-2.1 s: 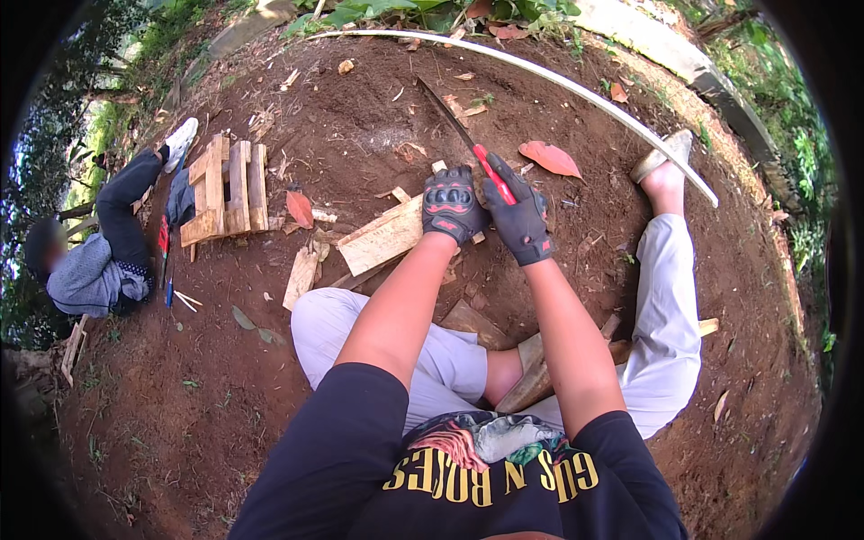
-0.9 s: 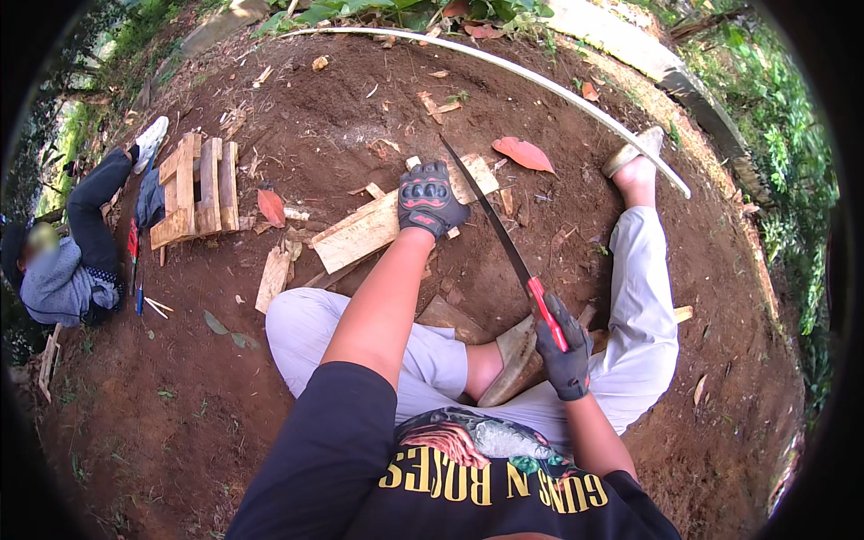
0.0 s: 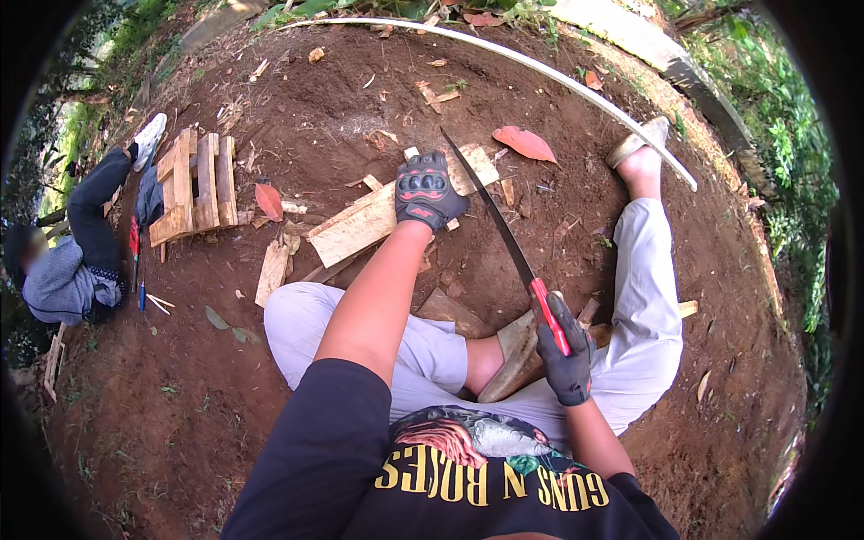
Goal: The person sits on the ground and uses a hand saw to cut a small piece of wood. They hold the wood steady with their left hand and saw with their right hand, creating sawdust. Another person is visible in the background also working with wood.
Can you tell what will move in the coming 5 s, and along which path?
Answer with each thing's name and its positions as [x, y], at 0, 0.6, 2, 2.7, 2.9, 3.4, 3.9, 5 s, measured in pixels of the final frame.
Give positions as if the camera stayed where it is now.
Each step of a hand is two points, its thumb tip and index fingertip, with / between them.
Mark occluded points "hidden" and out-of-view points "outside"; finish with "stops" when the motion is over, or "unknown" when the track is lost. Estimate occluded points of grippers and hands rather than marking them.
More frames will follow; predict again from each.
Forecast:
red-handled hand saw: [517, 255] [448, 130] [534, 278] [533, 278] [533, 278] [469, 167] [522, 258] [468, 168]
right hand: [538, 329]/[546, 301] [472, 184]/[478, 156] [564, 354]/[572, 321] [561, 354]/[572, 322] [559, 352]/[569, 319] [493, 225]/[499, 195] [550, 330]/[558, 296] [477, 213]/[478, 178]

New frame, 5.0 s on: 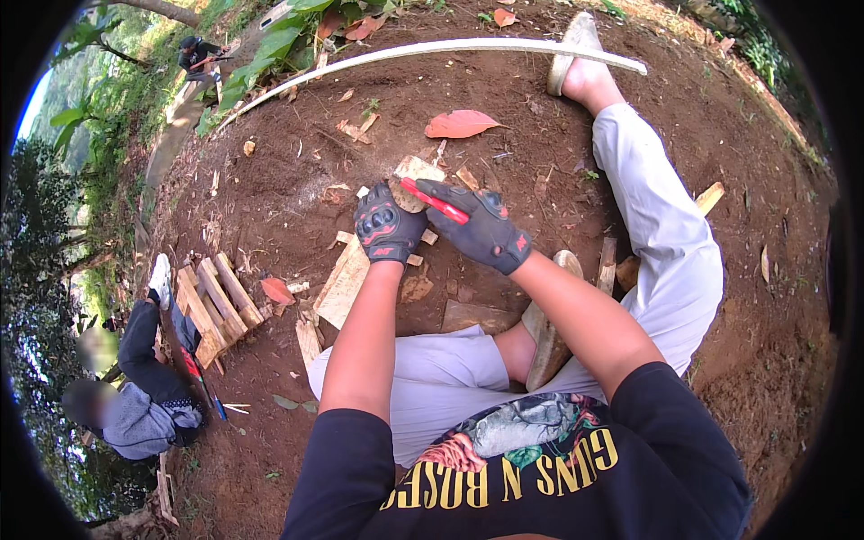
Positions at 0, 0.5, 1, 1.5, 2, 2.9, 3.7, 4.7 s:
red-handled hand saw: [404, 182] [512, 262] [366, 159] [498, 257] [392, 179] [376, 163] [380, 166] [396, 175]
right hand: [434, 218]/[418, 186] [560, 327]/[552, 288] [402, 194]/[389, 166] [558, 320]/[545, 279] [440, 223]/[433, 189] [422, 204]/[413, 172] [421, 206]/[412, 174] [442, 222]/[433, 191]

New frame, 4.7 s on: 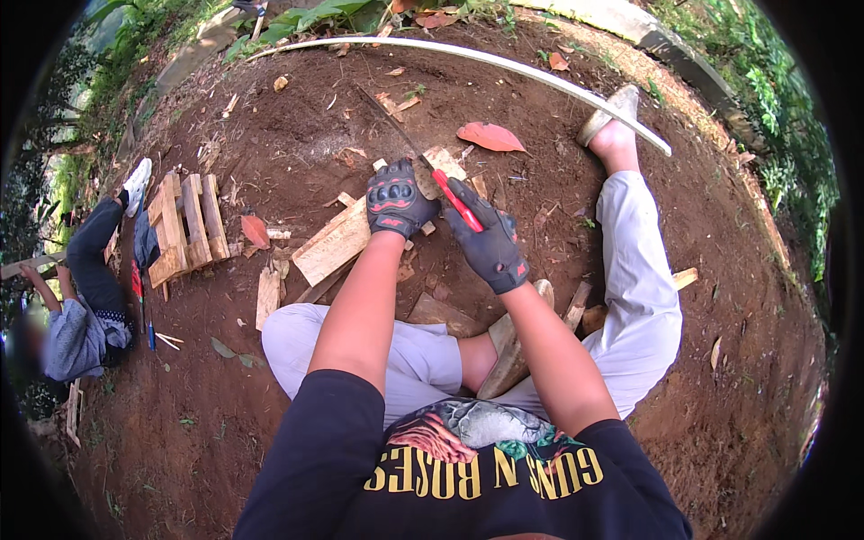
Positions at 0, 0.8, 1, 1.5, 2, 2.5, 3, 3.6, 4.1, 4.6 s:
red-handled hand saw: [425, 161] [415, 147] [477, 233] [428, 159] [495, 251] [415, 145] [503, 270] [424, 162] [466, 218] [462, 213]
right hand: [451, 220]/[454, 188] [449, 199]/[451, 168] [514, 304]/[514, 271] [456, 210]/[457, 178] [528, 323]/[531, 292] [451, 186]/[447, 162] [541, 341]/[539, 310] [456, 211]/[455, 186] [510, 274]/[506, 247] [504, 274]/[502, 246]

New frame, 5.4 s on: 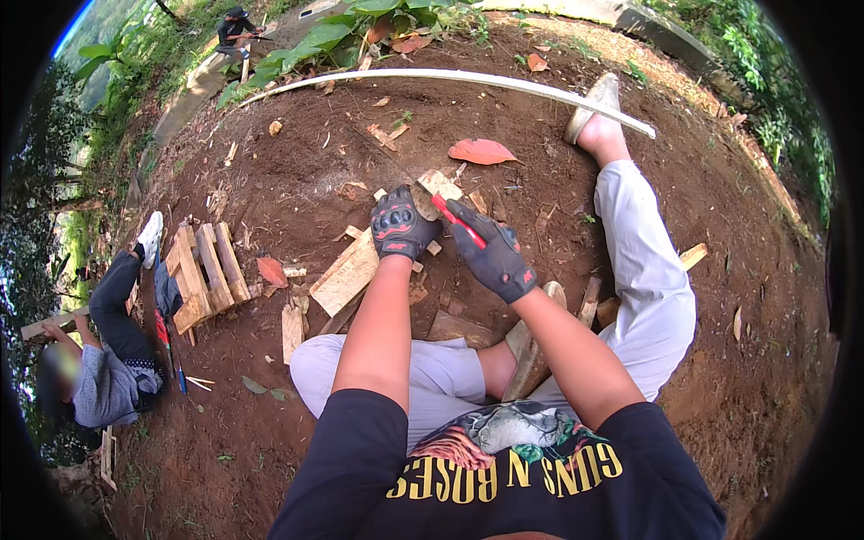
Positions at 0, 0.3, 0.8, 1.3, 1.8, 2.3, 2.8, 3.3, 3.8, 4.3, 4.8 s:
red-handled hand saw: [427, 189] [518, 285] [425, 197] [438, 200] [432, 198] [435, 194] [405, 188] [391, 185] [441, 193] [434, 193] [491, 268]
wide pale wooden plank: [377, 246] [380, 246] [374, 247] [379, 247] [379, 250] [385, 250] [381, 249] [388, 246] [404, 229] [394, 245] [389, 249]
left hand: [438, 217]/[407, 193] [442, 220]/[409, 190] [438, 215]/[400, 189] [439, 218]/[403, 187] [439, 213]/[400, 190] [440, 217]/[410, 188] [420, 208]/[396, 186] [439, 199]/[408, 186] [450, 213]/[430, 187] [445, 222]/[412, 196] [445, 219]/[408, 193]
right hand: [454, 233]/[451, 208] [563, 346]/[558, 315] [456, 243]/[451, 214] [466, 244]/[462, 215] [463, 241]/[460, 214] [457, 231]/[455, 203] [425, 212]/[424, 195] [411, 198]/[415, 177] [485, 245]/[484, 214] [488, 235]/[485, 205] [539, 327]/[534, 295]

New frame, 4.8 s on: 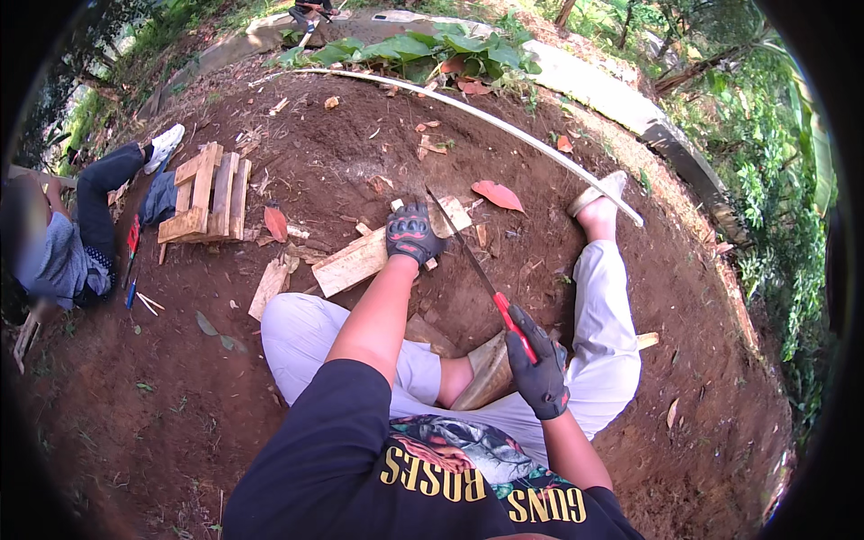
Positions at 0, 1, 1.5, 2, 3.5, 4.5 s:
red-handled hand saw: [485, 278] [483, 274] [436, 189] [494, 297] [463, 244] [497, 308]
right hand: [510, 337]/[512, 311] [503, 333]/[505, 306] [444, 226]/[445, 201] [513, 349]/[515, 320] [481, 296]/[483, 273] [517, 364]/[518, 338]

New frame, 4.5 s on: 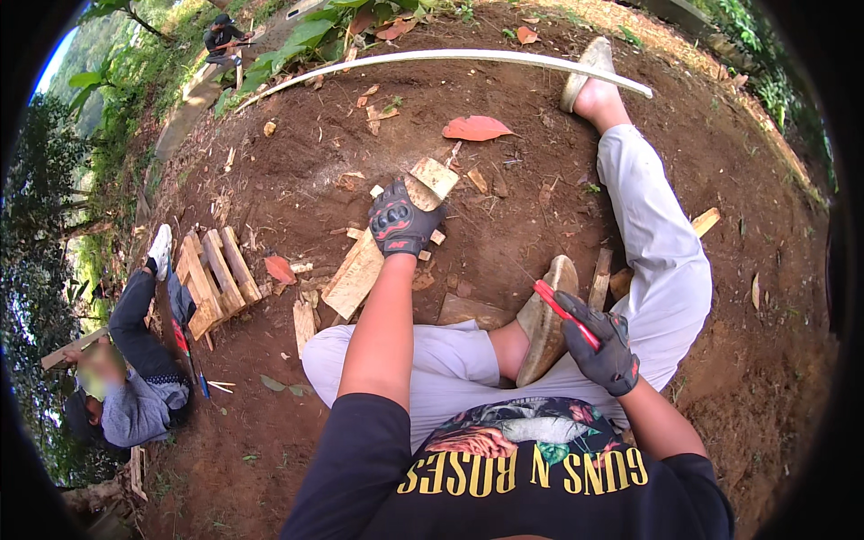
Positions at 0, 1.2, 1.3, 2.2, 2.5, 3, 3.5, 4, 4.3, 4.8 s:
red-handled hand saw: [520, 267] [441, 196] [409, 173] [418, 183] [433, 196] [468, 226] [455, 212] [442, 197] [442, 203] [443, 209]
right hand: [565, 323]/[557, 293] [481, 239]/[471, 213] [441, 210]/[432, 185] [454, 227]/[443, 202] [474, 242]/[466, 216] [516, 272]/[504, 244] [507, 259]/[498, 234] [494, 226]/[486, 201] [488, 253]/[482, 222] [489, 252]/[482, 223]

